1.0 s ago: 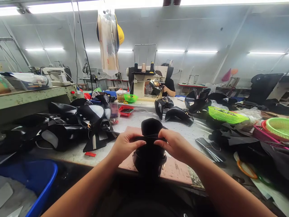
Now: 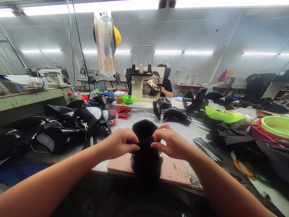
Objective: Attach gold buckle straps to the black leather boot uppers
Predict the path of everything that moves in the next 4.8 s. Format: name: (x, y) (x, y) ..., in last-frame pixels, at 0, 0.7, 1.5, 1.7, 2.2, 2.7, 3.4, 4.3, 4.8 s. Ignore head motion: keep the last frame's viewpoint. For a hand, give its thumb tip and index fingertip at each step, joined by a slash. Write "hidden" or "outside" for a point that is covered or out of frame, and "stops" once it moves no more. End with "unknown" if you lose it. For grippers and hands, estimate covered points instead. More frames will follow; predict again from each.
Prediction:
black leather boot upper with gold buckle strap: (146, 155) (149, 165) (149, 174) (149, 176) (148, 175) (142, 186) (147, 191) (147, 191) (147, 182)
left hand: (139, 147)/(138, 151) (139, 149)/(145, 152) (128, 160)/(145, 164) (141, 158)/(140, 158) (131, 158)/(146, 155) (151, 169)/(141, 168) (137, 173)/(139, 181) (139, 172)/(137, 181) (140, 161)/(144, 161)
right hand: (151, 145)/(157, 145) (151, 147)/(159, 149) (148, 156)/(154, 156) (153, 157)/(157, 154) (157, 151)/(166, 153) (157, 179)/(170, 185) (158, 181)/(165, 188) (155, 185)/(163, 189) (157, 172)/(158, 175)

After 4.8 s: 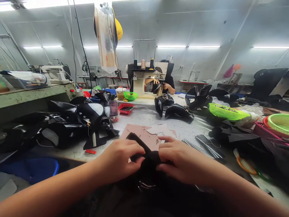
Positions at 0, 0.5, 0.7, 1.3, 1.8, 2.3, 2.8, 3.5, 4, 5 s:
black leather boot upper with gold buckle strap: (148, 177) (148, 177) (149, 176) (148, 176) (148, 176) (148, 176) (148, 174) (150, 170) (151, 168) (152, 160)
left hand: (141, 156)/(145, 157) (143, 154)/(141, 160) (140, 154)/(143, 158) (141, 153)/(144, 157) (142, 156)/(145, 158) (141, 156)/(145, 159) (141, 155)/(144, 152) (140, 157)/(146, 159) (147, 152)/(140, 150) (143, 140)/(151, 143)
right hand: (158, 168)/(160, 170) (157, 168)/(158, 170) (157, 166)/(160, 169) (156, 167)/(160, 168) (156, 167)/(158, 167) (156, 166)/(159, 167) (157, 162)/(164, 165) (157, 150)/(165, 152) (159, 149)/(168, 152) (163, 139)/(172, 143)

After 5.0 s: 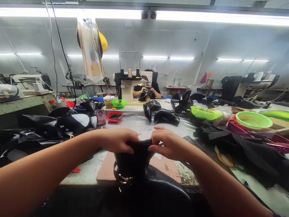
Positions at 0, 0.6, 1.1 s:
black leather boot upper with gold buckle strap: (140, 172) (145, 169) (146, 167)
left hand: (130, 152)/(139, 154) (140, 146)/(141, 148) (141, 146)/(141, 148)
right hand: (149, 149)/(158, 151) (151, 144)/(162, 145) (151, 144)/(155, 144)

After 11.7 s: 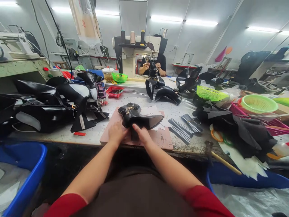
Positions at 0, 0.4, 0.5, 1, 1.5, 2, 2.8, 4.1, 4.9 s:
black leather boot upper with gold buckle strap: (137, 119) (138, 116) (138, 117) (130, 116) (123, 116) (130, 116) (130, 116) (136, 117) (136, 115)
left hand: (128, 128)/(121, 122) (126, 105)/(128, 101) (131, 102)/(134, 102) (117, 117)/(124, 112) (115, 125)/(120, 125) (126, 116)/(131, 113) (125, 121)/(126, 119) (132, 134)/(131, 133) (141, 153)/(142, 134)
right hand: (136, 126)/(136, 123) (139, 125)/(138, 126) (141, 120)/(140, 120) (135, 113)/(134, 112) (129, 111)/(126, 113) (126, 129)/(126, 129) (134, 130)/(134, 131) (142, 133)/(143, 132) (145, 130)/(144, 129)

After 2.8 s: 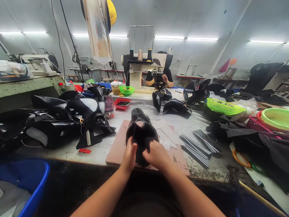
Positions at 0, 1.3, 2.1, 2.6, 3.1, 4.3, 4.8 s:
black leather boot upper with gold buckle strap: (141, 133) (146, 133) (146, 129) (146, 130) (150, 137) (149, 138) (158, 145)
left hand: (137, 140)/(136, 136) (142, 152)/(141, 150) (153, 177)/(153, 152) (159, 175)/(158, 151) (134, 161)/(134, 159) (134, 145)/(132, 135) (140, 156)/(140, 137)
right hand: (146, 150)/(146, 151) (153, 151)/(154, 150) (156, 147)/(155, 146) (156, 142)/(156, 142) (151, 142)/(148, 138) (152, 156)/(150, 158) (166, 140)/(159, 141)

